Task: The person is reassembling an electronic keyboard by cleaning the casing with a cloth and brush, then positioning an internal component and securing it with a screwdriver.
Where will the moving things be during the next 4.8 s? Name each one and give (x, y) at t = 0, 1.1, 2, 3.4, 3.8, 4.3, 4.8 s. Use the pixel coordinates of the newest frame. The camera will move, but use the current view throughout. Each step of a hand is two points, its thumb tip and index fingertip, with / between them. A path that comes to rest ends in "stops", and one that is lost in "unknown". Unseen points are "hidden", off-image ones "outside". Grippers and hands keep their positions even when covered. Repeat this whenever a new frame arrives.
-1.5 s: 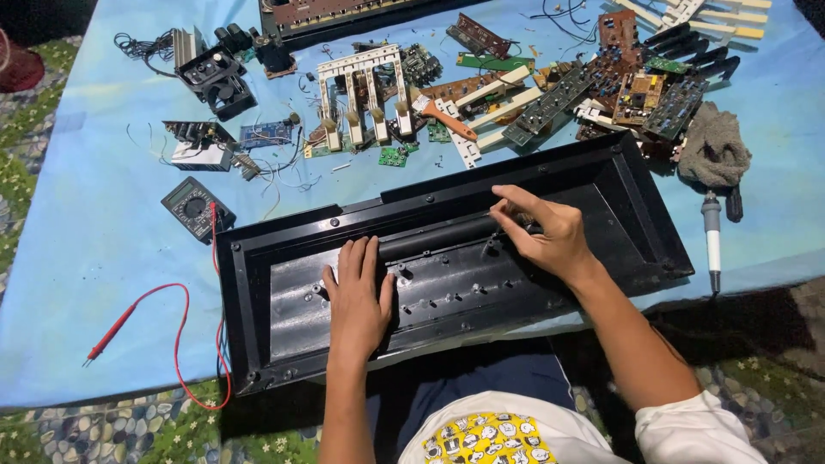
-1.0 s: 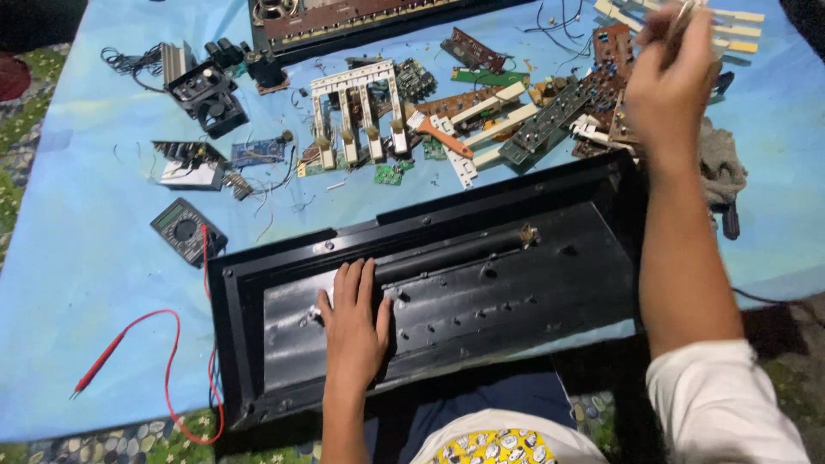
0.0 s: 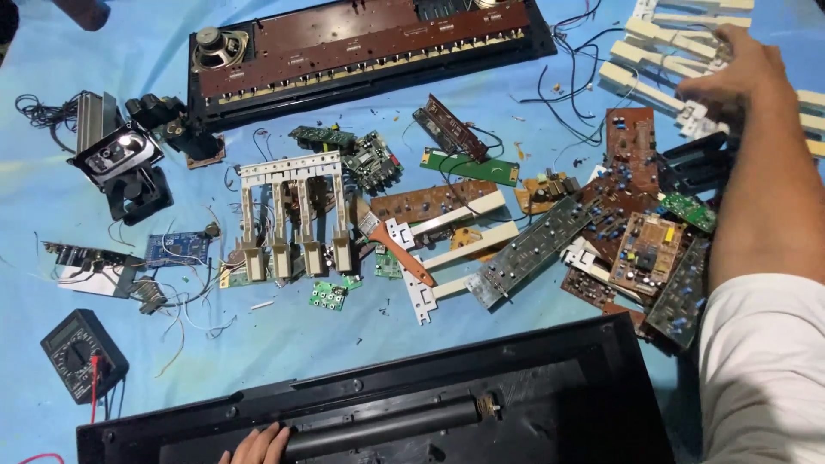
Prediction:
screwdriver with brass cap: hidden hidden hidden (321, 201) (116, 283) (302, 144) (716, 96)
white four-key section: (690, 23) (511, 53) (406, 160) stops
white three-key section: (657, 80) (485, 155) (404, 264) (414, 258) stops
left hand: (288, 450)/(288, 435) outside/(284, 432) outside/(285, 432) outside/(280, 435) outside/(279, 433) outside/(276, 426) (291, 460)/(279, 412)
right hand: (688, 97)/(720, 31) (533, 123)/(549, 47) (439, 219)/(442, 187) (315, 210)/(322, 223) (88, 257)/(111, 263) (375, 108)/(388, 113) (687, 109)/(702, 105)

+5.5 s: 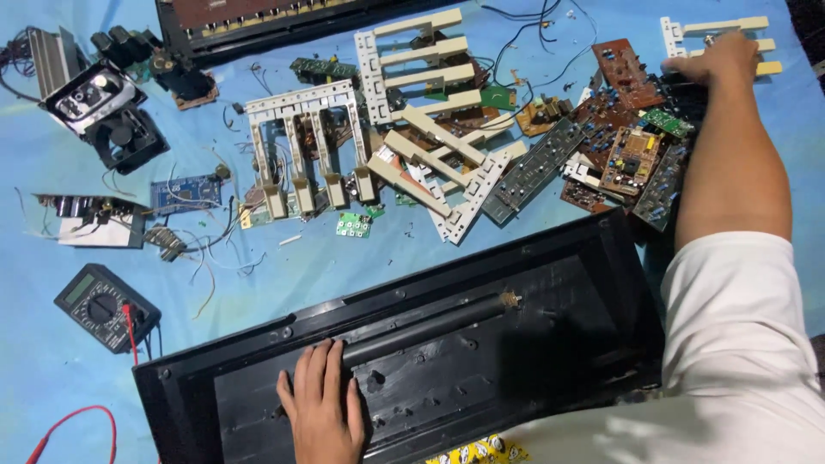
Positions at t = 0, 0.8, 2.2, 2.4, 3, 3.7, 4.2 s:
screwdriver with brass cap: (710, 40) hidden hidden hidden hidden (511, 326) (484, 224)
yellowed white three-key section: (712, 46) hidden (438, 131) stops
black five-key section: (686, 101) (686, 101) (667, 32) (581, 73) (360, 181) stops
left hand: (355, 389)/(340, 347) (357, 384)/(345, 342) (362, 402)/(345, 363) (363, 401)/(349, 364) (374, 406)/(344, 370) (376, 410)/(347, 376) (371, 404)/(343, 367)

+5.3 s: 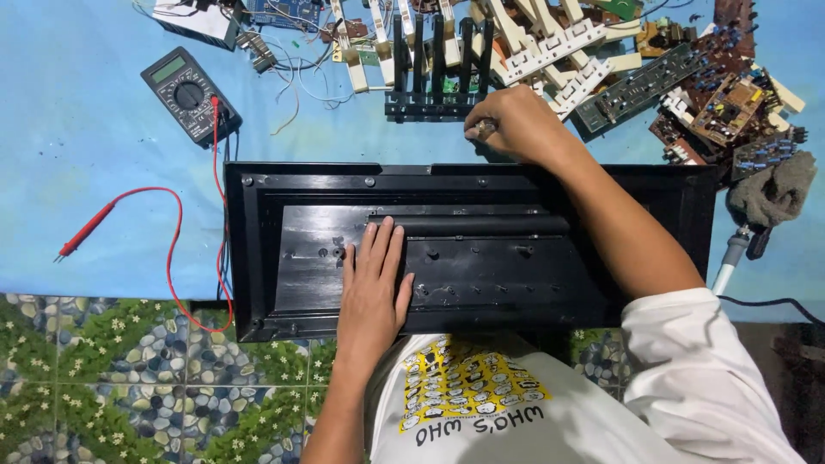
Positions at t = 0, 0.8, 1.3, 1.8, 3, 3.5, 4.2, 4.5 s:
screwdriver with brass cap: (487, 126) (499, 122) (488, 210) (483, 206) (483, 216) (481, 209) stops
left hand: (410, 273)/(401, 227) (409, 275)/(395, 225) (406, 269)/(399, 223) (405, 267)/(398, 222) (405, 278)/(390, 228) (406, 279)/(391, 229) (409, 274)/(392, 223) (446, 239)/(452, 197)
right hand: (476, 135)/(470, 126) (482, 135)/(487, 127) (468, 206)/(458, 204) (477, 206)/(460, 203) (486, 223)/(460, 210) (478, 214)/(454, 209) (480, 221)/(459, 202) (467, 225)/(458, 212)

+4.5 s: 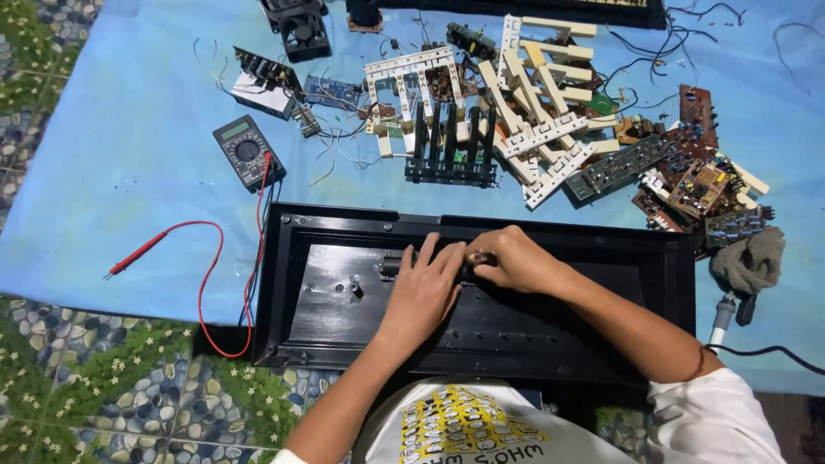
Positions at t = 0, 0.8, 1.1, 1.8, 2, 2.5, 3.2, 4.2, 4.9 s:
screwdriver with brass cap: (483, 258) (484, 257) (492, 243) (483, 247) (483, 246) (488, 244) (487, 236) (510, 240) (511, 243)
left hand: (457, 282)/(464, 244) (460, 275)/(461, 256) (460, 271)/(462, 251) (460, 266)/(461, 247) (461, 266)/(463, 247) (459, 265)/(459, 247) (459, 267)/(460, 248) (458, 282)/(458, 256) (456, 279)/(457, 256)
right hand: (476, 271)/(468, 260) (478, 267)/(470, 260) (478, 257)/(470, 248) (479, 257)/(471, 242) (481, 258)/(473, 244) (476, 251)/(467, 247) (470, 247)/(470, 246) (476, 253)/(509, 257) (473, 256)/(503, 253)

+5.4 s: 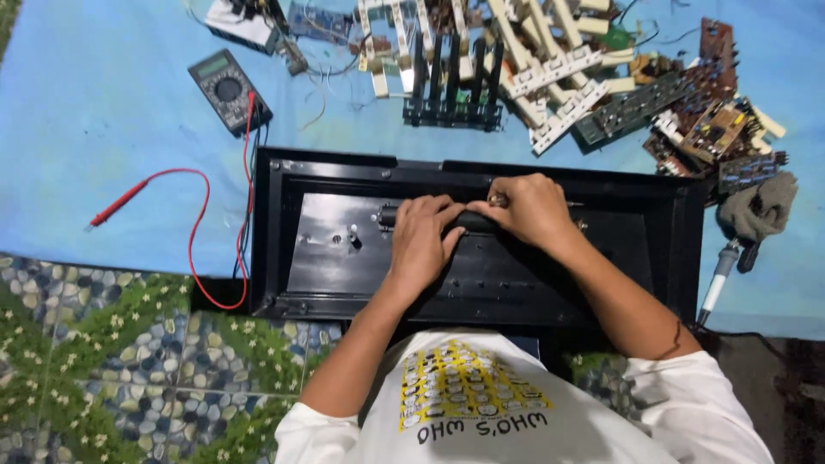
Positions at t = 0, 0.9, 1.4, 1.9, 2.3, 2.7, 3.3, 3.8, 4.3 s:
screwdriver with brass cap: (508, 200) (545, 161) (504, 191) (499, 192) (500, 193) (498, 195) (500, 194) (501, 194) (494, 197)
right hand: (479, 211)/(498, 208) (531, 156)/(526, 152) (499, 183)/(496, 187) (494, 182)/(494, 188) (495, 184)/(494, 190) (494, 185)/(494, 193) (495, 185)/(497, 194) (494, 185)/(497, 192) (488, 191)/(494, 185)

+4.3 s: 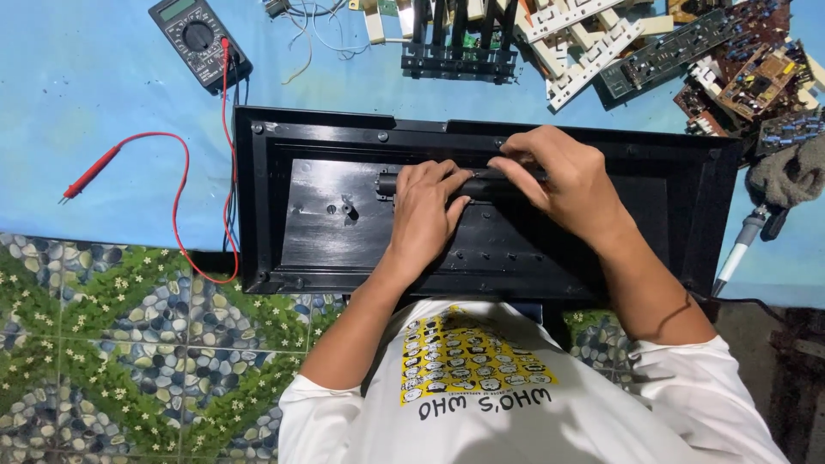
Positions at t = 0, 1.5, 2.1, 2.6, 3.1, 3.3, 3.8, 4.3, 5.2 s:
screwdriver with brass cap: (505, 164) (483, 168) (473, 166) (482, 165) (485, 152) (485, 156) (481, 173) (478, 176) (484, 170)
left hand: (467, 199)/(471, 174) (465, 196)/(468, 170) (467, 191)/(466, 166) (466, 190)/(461, 167) (462, 187)/(461, 159) (459, 186)/(462, 159) (456, 192)/(456, 165) (459, 193)/(456, 172) (457, 190)/(458, 160)
right hand: (499, 156)/(506, 149) (484, 162)/(493, 159) (473, 154)/(474, 135) (473, 162)/(459, 122) (472, 152)/(464, 104) (467, 150)/(463, 99) (461, 163)/(456, 120) (458, 166)/(451, 128) (469, 159)/(460, 124)

